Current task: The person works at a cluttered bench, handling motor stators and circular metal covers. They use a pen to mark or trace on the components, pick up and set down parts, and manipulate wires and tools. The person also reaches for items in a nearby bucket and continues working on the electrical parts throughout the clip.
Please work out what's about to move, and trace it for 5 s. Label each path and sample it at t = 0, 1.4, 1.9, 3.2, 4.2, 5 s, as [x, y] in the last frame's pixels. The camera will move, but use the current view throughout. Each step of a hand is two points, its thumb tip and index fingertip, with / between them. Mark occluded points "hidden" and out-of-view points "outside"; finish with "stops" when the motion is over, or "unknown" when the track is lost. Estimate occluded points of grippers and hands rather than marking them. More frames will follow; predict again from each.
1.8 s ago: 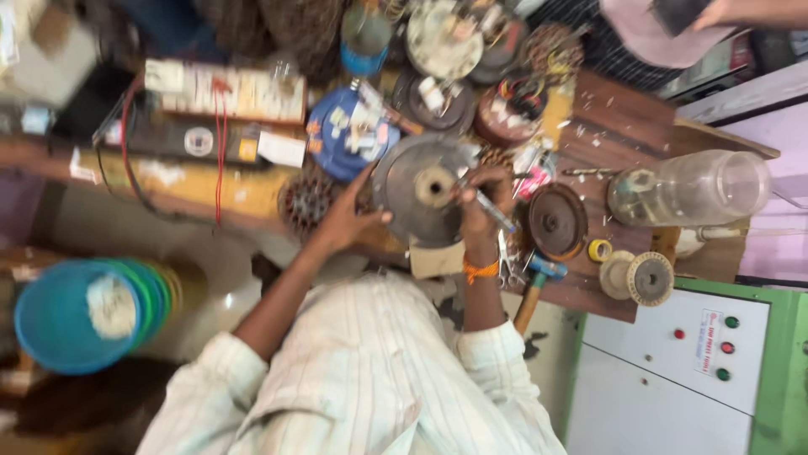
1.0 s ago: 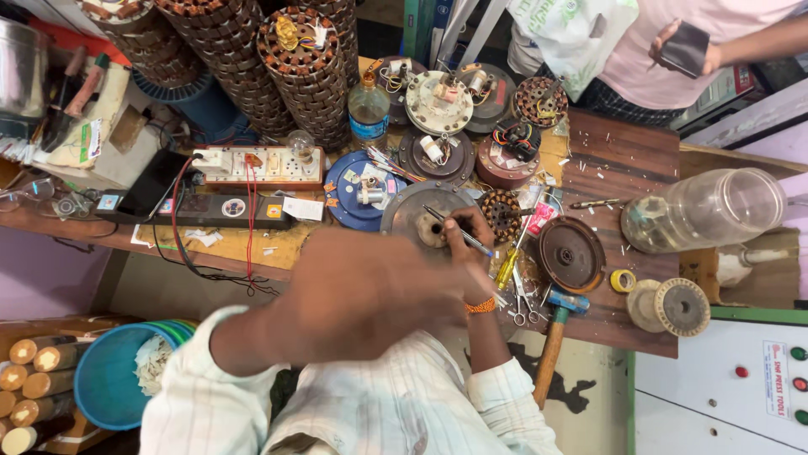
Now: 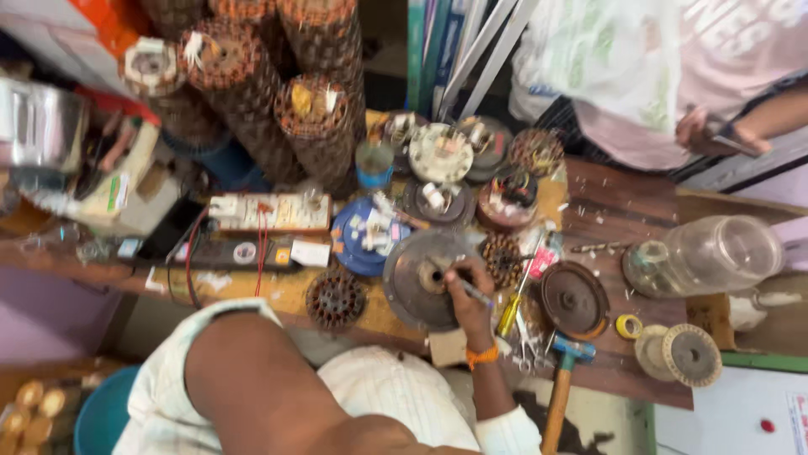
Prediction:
blue ballpoint pen: [463, 284] [465, 279] [519, 223] [579, 220] [581, 311] [511, 306]
blue pen cap: hidden [354, 284] [361, 280] [351, 293] [407, 294] [443, 303]
left hand: outside [353, 267]/[353, 256] [383, 275]/[378, 259] [356, 297]/[345, 268] [407, 292]/[411, 271] [440, 307]/[451, 295]
right hand: [448, 272]/[451, 273] [450, 270]/[455, 267] [519, 214]/[513, 198] [620, 237]/[582, 198] [569, 309]/[564, 300] [499, 303]/[498, 297]

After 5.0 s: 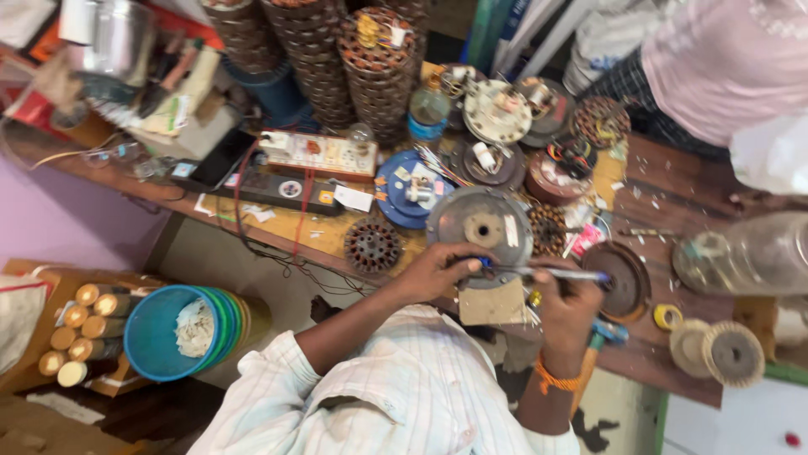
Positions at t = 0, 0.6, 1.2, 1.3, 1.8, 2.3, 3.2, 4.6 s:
blue ballpoint pen: [553, 272] [555, 275] [552, 286] [553, 282] [543, 296] [514, 304] [748, 398] [570, 254]
blue pen cap: [481, 262] [415, 113] [452, 198] [461, 237] [463, 276] [466, 294] [752, 382] [579, 243]
left hand: [478, 264]/[490, 254] [419, 107]/[378, 54] [452, 203]/[451, 161] [464, 244]/[473, 214] [470, 286]/[480, 278] [472, 306]/[487, 253] [456, 280]/[465, 252] [418, 243]/[414, 231]
right hand: [541, 266]/[540, 262] [562, 263]/[554, 255] [553, 286]/[550, 272] [559, 286]/[553, 273] [547, 294]/[540, 290] [496, 304]/[501, 296] [752, 426]/[744, 405] [525, 247]/[516, 243]

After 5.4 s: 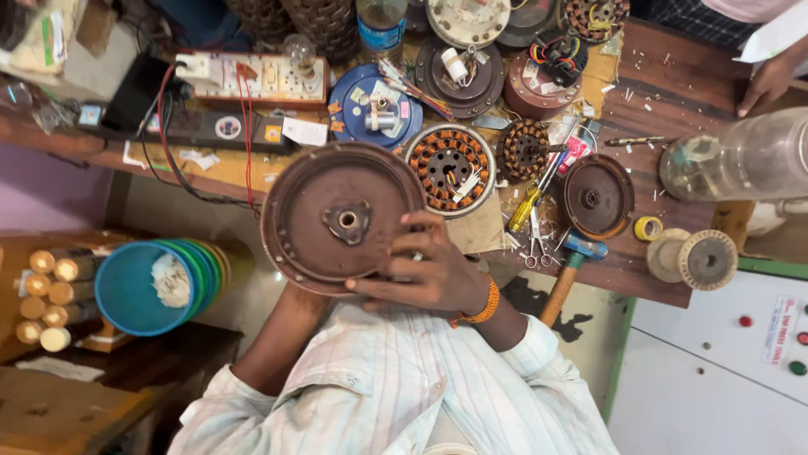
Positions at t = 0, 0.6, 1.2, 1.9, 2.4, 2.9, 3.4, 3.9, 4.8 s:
grey round metal motor cover: [345, 219] [319, 217] [387, 217] [616, 204] [603, 198] [599, 197] [599, 196] [602, 193] [595, 191]
left hand: [342, 207]/[373, 183] [297, 192]/[339, 168] [367, 185]/[411, 182] [317, 318]/[385, 262] [311, 309]/[387, 270] [308, 302]/[370, 283] [327, 292]/[363, 293] [374, 285]/[389, 295] [356, 165]/[365, 158]
right hand: [379, 299]/[365, 283] [512, 203]/[497, 205] [441, 255]/[434, 214] [628, 223]/[609, 224] [612, 208]/[600, 209] [599, 206]/[628, 221] [685, 245]/[656, 209] [689, 239]/[659, 201] [673, 238]/[659, 210]

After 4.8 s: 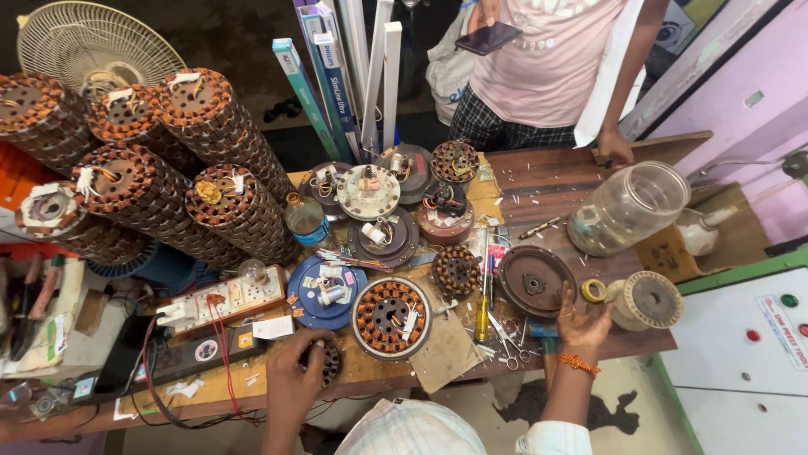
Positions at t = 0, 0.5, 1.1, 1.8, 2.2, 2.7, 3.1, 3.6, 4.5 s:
grey round metal motor cover: [535, 282] [540, 276] [527, 284] [534, 286] [534, 286] [537, 284] [557, 267] [461, 314] [393, 332]
left hand: [318, 346]/[324, 337] [330, 337]/[330, 324] [326, 413]/[323, 395] [351, 382]/[340, 359] [390, 378]/[346, 328] [371, 385]/[366, 370] [372, 366]/[371, 353] [369, 357]/[371, 329] [348, 341]/[344, 325]
right hand: [620, 296]/[596, 276] [609, 270]/[595, 266] [566, 291]/[580, 248] [512, 306]/[506, 290] [454, 342]/[445, 310] [520, 325]/[527, 284] [563, 279]/[575, 266] [528, 299]/[503, 290] [438, 302]/[436, 284]

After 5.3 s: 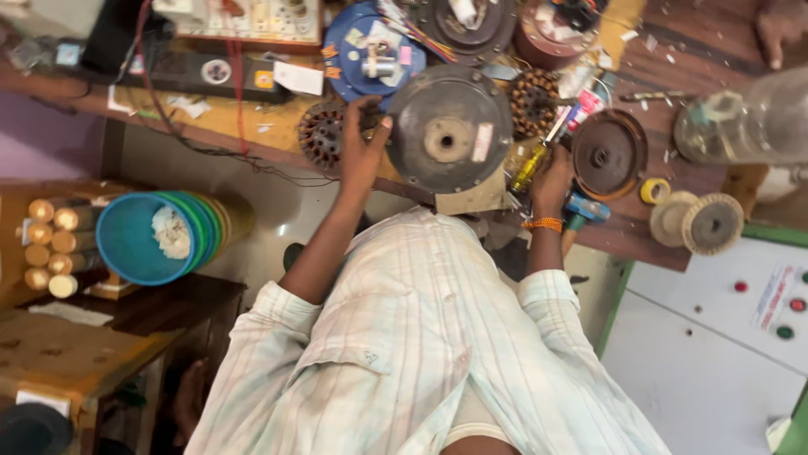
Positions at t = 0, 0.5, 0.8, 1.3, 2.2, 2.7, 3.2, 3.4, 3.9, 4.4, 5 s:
grey round metal motor cover: [448, 130] [448, 125] [448, 125] [448, 125] [454, 130] [466, 132] [469, 132] [471, 135] [469, 139] [472, 139] [455, 140]
blue ballpoint pen: [557, 128] [562, 116] [529, 216] [520, 215] [517, 96] [530, 90] [538, 107] [535, 119] [525, 123] [532, 122] [514, 112]
blue pen cap: [569, 112] [541, 161] [518, 202] [474, 216] hidden hidden [412, 176] [416, 180] [420, 185] [420, 185] [397, 173]
left hand: [389, 121]/[379, 101] [378, 136]/[379, 124] [432, 213]/[452, 171] [446, 226]/[444, 207] [385, 126]/[391, 144] [417, 151]/[427, 175] [435, 173]/[436, 181] [437, 177]/[437, 184] [438, 184]/[440, 189] [440, 186]/[436, 193] [423, 170]/[422, 176]
right hand: [547, 151]/[550, 135] [559, 138]/[558, 130] [552, 256]/[546, 255] [462, 233]/[463, 211] [489, 82]/[506, 62] [502, 72]/[513, 57] [500, 94]/[503, 91] [494, 105]/[498, 104] [485, 112]/[489, 108] [490, 113]/[498, 111] [481, 101]/[480, 101]

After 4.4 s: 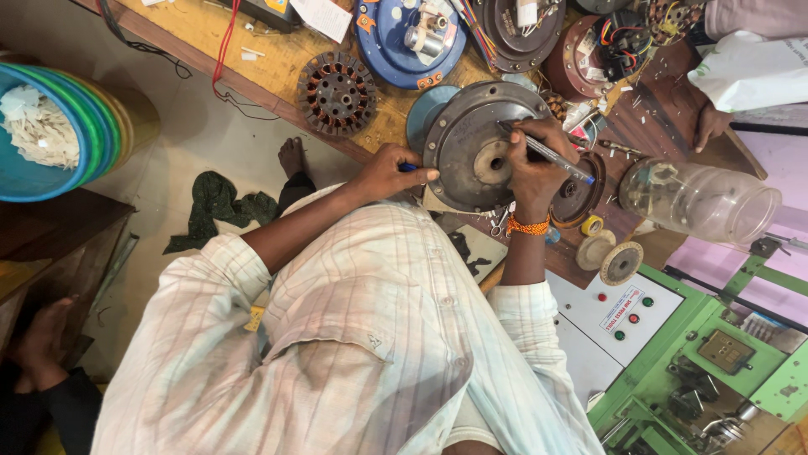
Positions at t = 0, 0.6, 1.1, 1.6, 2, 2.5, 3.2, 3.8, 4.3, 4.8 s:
grey round metal motor cover: [487, 147] [461, 136] [457, 133] [456, 131] [469, 137] [475, 138] stops
blue ballpoint pen: [548, 153] [528, 133] [518, 122] [523, 121] [547, 133] [527, 149] [524, 153] stops
blue pen cap: [409, 167] [387, 146] [377, 142] [384, 148] [390, 152] [396, 153] [400, 159] stops
left hand: [435, 177]/[423, 179] [415, 151]/[409, 156] [410, 148]/[393, 160] [414, 144]/[399, 152] [420, 156]/[404, 164] [425, 158]/[404, 165] [425, 164]/[416, 165] [426, 168]/[421, 166] [424, 168]/[419, 167] [422, 168]/[411, 169]
right hand: [514, 130]/[521, 130] [504, 112]/[500, 109] [500, 104]/[499, 103] [500, 97]/[498, 92] [530, 111]/[536, 95] [511, 124]/[525, 112] [497, 131]/[505, 126] stops

